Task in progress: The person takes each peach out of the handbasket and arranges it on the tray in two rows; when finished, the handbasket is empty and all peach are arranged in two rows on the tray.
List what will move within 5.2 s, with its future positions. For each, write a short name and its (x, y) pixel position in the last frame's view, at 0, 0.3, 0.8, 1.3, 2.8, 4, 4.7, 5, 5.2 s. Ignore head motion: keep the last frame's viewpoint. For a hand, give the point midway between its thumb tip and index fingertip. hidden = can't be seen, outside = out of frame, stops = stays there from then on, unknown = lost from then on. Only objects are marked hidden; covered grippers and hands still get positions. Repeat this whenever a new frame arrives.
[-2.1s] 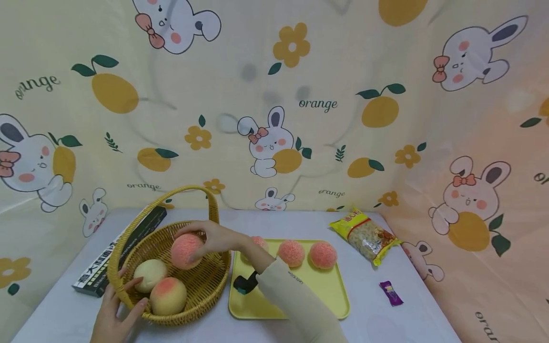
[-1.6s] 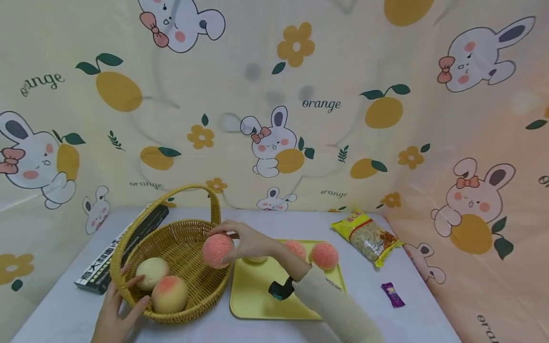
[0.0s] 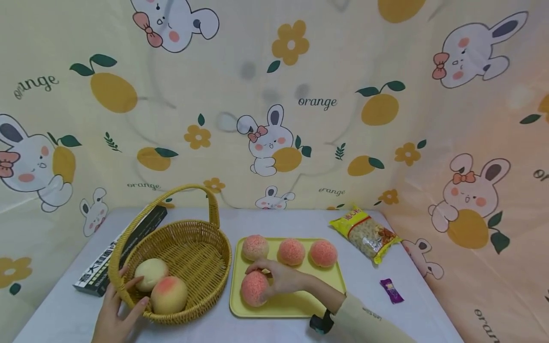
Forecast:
right hand: (257, 286) (257, 284) (246, 268) (203, 260) (164, 284) (169, 293) (168, 295) (170, 298) (171, 298)

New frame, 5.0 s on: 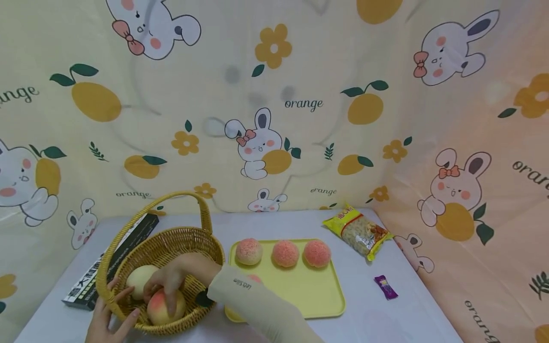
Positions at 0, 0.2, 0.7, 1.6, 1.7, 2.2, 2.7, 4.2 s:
yellow peach with a red tip: (166, 307) (166, 306) (166, 299) (195, 266) (202, 265) (237, 258) (271, 264) (288, 295)
right hand: (162, 307) (164, 307) (162, 299) (196, 261) (200, 259) (237, 253) (272, 258) (290, 288)

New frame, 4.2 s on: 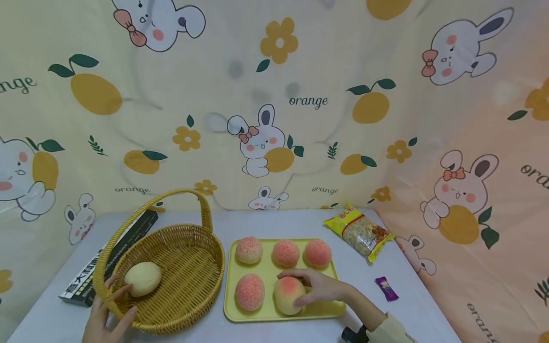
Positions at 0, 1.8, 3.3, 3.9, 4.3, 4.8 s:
right hand: (291, 288) (161, 258) (153, 267) (148, 274) (147, 277) (150, 273)

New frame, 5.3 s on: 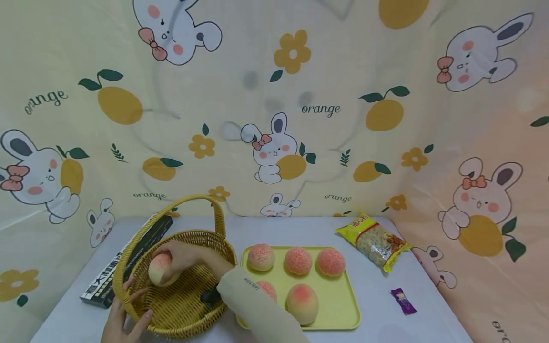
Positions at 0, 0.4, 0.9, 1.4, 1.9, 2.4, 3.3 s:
pale cream peach with a pink top: (163, 270) (172, 261) (189, 251) (268, 254) (332, 272) (339, 299) (342, 304)
left hand: (157, 295) (156, 295) (156, 295) (148, 289) (148, 289) (150, 292) (147, 289)
right hand: (162, 270) (169, 260) (188, 250) (264, 252) (329, 270) (337, 293) (331, 261)

